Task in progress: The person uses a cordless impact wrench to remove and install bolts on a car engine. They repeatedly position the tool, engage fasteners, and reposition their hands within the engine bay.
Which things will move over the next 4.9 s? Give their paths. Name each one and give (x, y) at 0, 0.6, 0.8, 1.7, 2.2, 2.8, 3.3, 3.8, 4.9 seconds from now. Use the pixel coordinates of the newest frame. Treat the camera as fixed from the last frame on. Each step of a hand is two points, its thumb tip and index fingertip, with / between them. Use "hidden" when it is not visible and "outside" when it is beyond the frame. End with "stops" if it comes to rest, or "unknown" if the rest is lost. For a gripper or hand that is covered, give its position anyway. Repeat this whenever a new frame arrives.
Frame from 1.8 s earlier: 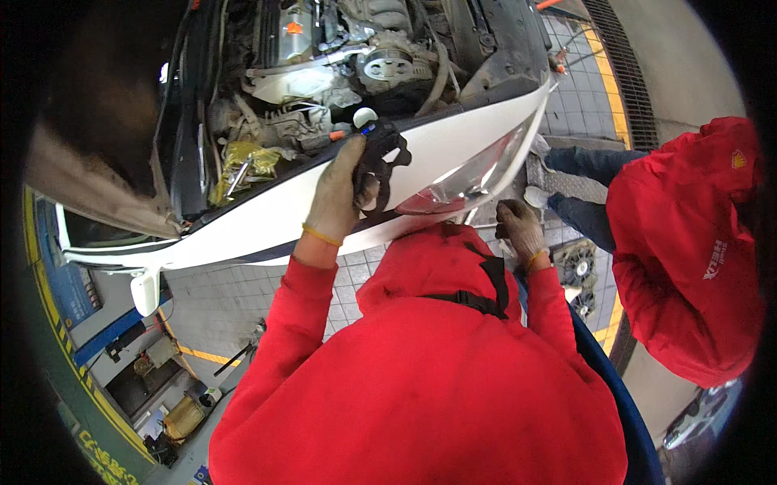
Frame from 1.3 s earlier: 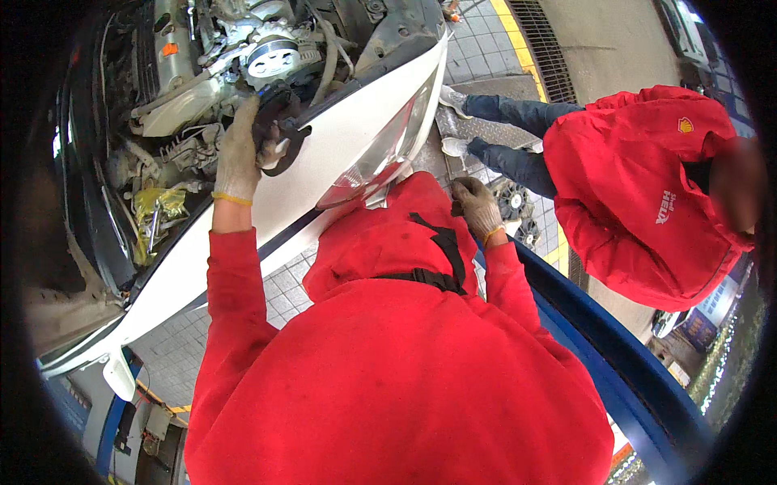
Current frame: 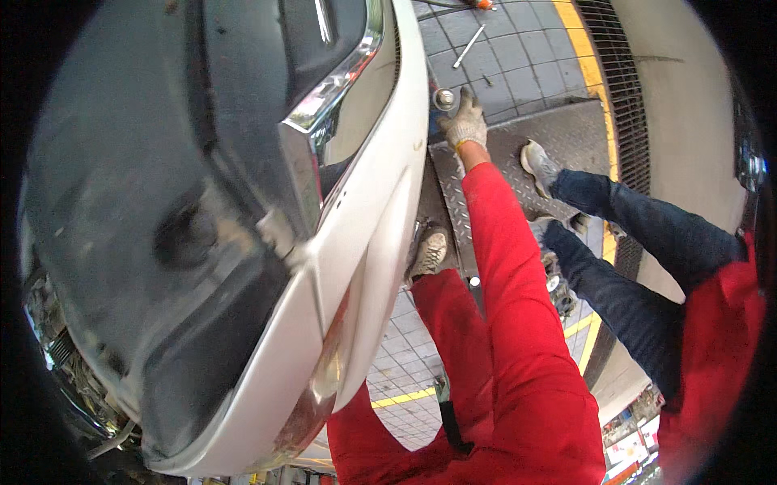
black headlamp work light: hidden (114, 452) (110, 418) (111, 454) (108, 438) (106, 434) (104, 437) (104, 419) (103, 427)
aerosol spray can with red straw: (444, 99) (474, 108) (556, 164) hidden (72, 382) (78, 358) (78, 356) (73, 343) (71, 341)
right hand: (441, 120)/(467, 89) (479, 116)/(506, 98) (577, 195)/(619, 152) unknown

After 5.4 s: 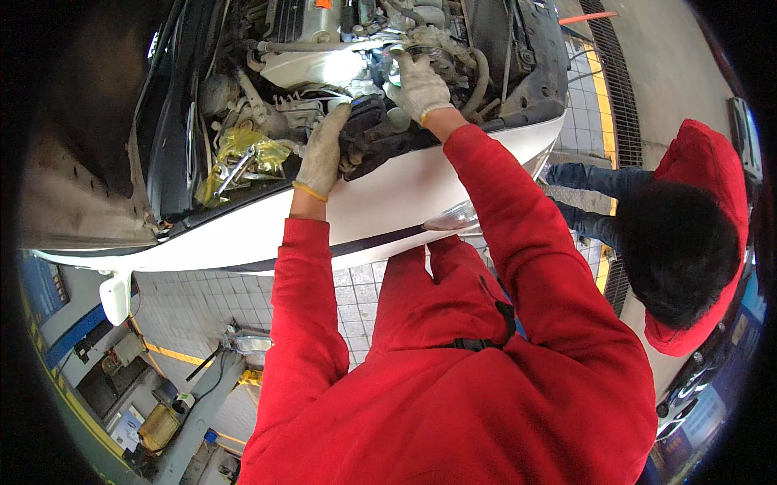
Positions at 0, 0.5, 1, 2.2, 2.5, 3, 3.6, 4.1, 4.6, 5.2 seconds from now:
black headlamp work light: (365, 115) (363, 115) (367, 116) (368, 116) (366, 116) (366, 117) (368, 117) (366, 116) (364, 115) (373, 99)
left hand: (340, 108)/(357, 107) (338, 111)/(351, 106) (340, 109)/(355, 106) (344, 114)/(353, 110) (340, 109)/(363, 118) (341, 110)/(357, 111) (336, 102)/(364, 113) (339, 107)/(359, 121) (342, 112)/(356, 110) (351, 81)/(367, 101)
right hand: (391, 87)/(401, 57) (393, 89)/(401, 59) (394, 88)/(402, 61) (401, 89)/(395, 64) (403, 89)/(395, 66) (397, 95)/(387, 67) (395, 95)/(396, 67) (392, 94)/(398, 68) (392, 92)/(403, 64) (395, 83)/(407, 56)

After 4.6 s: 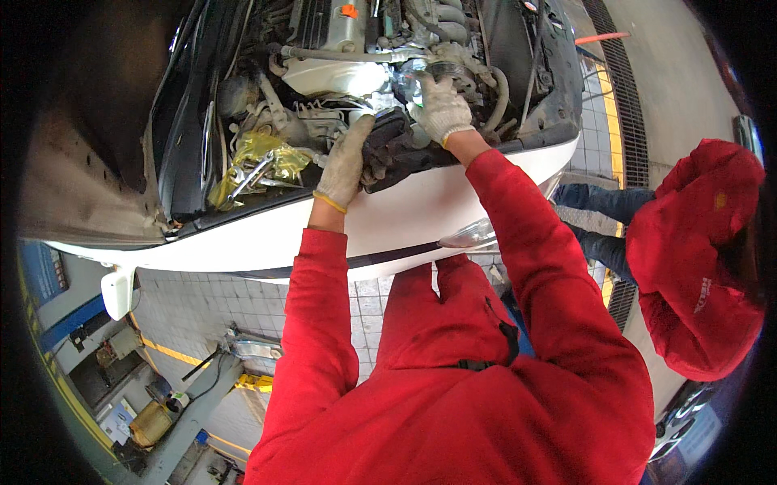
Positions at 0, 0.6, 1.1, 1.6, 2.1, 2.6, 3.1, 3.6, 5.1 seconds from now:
black headlamp work light: (387, 129) (398, 113) (389, 104) (388, 99) (392, 106) (396, 109) (400, 114) (408, 119) (408, 114)
left hand: (366, 124)/(379, 123) (378, 93)/(392, 114) (372, 88)/(384, 104) (371, 83)/(389, 103) (377, 90)/(388, 107) (380, 91)/(392, 109) (382, 92)/(396, 113) (392, 101)/(402, 123) (387, 96)/(403, 118)
right hand: (413, 107)/(425, 79) (417, 98)/(430, 72) (424, 95)/(429, 70) (422, 95)/(429, 67) (422, 102)/(428, 70) (420, 105)/(422, 74) (426, 99)/(419, 76) (422, 104)/(418, 76) (421, 96)/(423, 66)

